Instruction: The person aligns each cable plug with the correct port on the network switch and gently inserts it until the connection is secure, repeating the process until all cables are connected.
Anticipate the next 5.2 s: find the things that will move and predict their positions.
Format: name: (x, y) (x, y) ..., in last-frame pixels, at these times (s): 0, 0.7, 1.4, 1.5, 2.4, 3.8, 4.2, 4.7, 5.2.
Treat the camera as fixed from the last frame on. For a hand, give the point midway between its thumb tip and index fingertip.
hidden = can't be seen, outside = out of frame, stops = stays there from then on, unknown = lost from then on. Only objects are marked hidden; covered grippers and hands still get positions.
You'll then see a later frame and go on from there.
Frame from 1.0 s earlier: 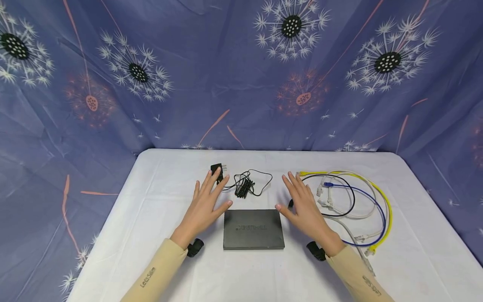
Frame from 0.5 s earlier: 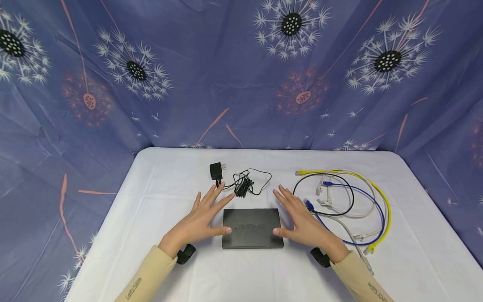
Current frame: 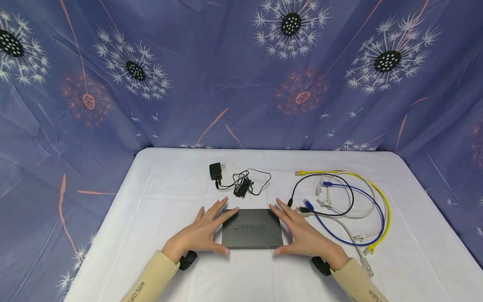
dark gray network switch: (253, 228) (253, 228) (253, 229) (253, 229) (254, 222) (251, 201) (250, 197) (243, 192) (242, 191)
right hand: (278, 229) (277, 232) (277, 231) (276, 230) (281, 226) (280, 215) (274, 212) (265, 216) (258, 227)

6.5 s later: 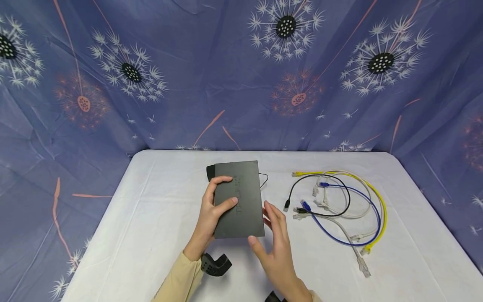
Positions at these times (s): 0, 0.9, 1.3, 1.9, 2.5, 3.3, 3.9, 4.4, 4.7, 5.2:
dark gray network switch: (239, 200) (237, 206) (230, 207) (221, 207) (211, 205) (196, 207) (190, 209) (185, 209) (183, 209) (178, 210)
left hand: (239, 188) (240, 193) (233, 195) (224, 195) (212, 193) (198, 194) (192, 196) (187, 197) (184, 197) (179, 197)
right hand: (261, 220) (258, 222) (254, 222) (261, 208) (263, 197) (255, 194) (242, 191) (240, 191) (236, 192) (230, 192)

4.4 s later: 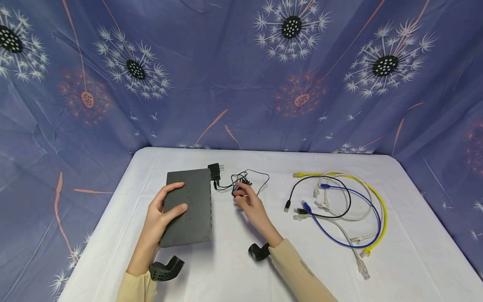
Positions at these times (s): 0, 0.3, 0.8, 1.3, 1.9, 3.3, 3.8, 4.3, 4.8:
dark gray network switch: (187, 207) (185, 207) (179, 208) (178, 209) (177, 211) (182, 213) (183, 213) (184, 214) (191, 213)
left hand: (189, 195) (186, 195) (181, 195) (180, 196) (178, 197) (183, 201) (185, 201) (186, 202) (192, 201)
right hand: (241, 191) (237, 191) (231, 192) (226, 191) (227, 192) (252, 185) (268, 180) (281, 178) (292, 178)

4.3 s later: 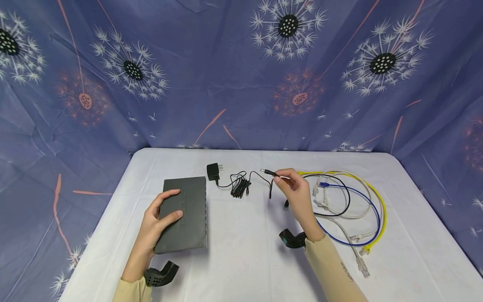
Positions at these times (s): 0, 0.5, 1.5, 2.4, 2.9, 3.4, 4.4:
dark gray network switch: (183, 214) (189, 213) (209, 210) (221, 213) (224, 214) (226, 215) (230, 219)
black power adapter with cord: (241, 183) (242, 185) (244, 185) (252, 183) (255, 179) stops
left hand: (184, 202) (191, 201) (212, 198) (224, 198) (227, 199) (230, 200) (236, 203)
right hand: (279, 177) (290, 177) (293, 183) (283, 190) (276, 190) (272, 189) (271, 188)

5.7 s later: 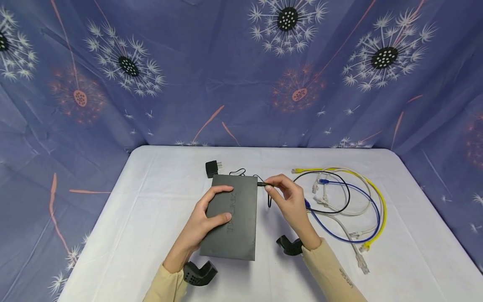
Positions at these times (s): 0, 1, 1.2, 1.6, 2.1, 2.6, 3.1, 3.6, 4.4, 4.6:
black power adapter with cord: (254, 176) (242, 175) stops
right hand: (270, 185) (283, 185) (288, 185) (295, 187) (297, 192) (302, 200) (301, 203) (297, 200) (303, 205) (304, 206)

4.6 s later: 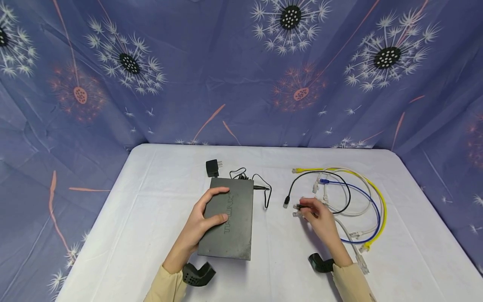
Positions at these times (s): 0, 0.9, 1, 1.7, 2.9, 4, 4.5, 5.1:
dark gray network switch: (228, 218) (228, 218) (229, 218) (229, 218) (234, 217) (236, 218) (237, 219) (238, 222)
black ethernet cable: (321, 192) (320, 192) (319, 191) (312, 189) (304, 189) stops
left hand: (232, 203) (233, 203) (233, 203) (233, 203) (238, 201) (241, 202) (242, 203) (244, 205)
right hand: (305, 206) (307, 205) (307, 204) (303, 200) (287, 198) (276, 197) stops

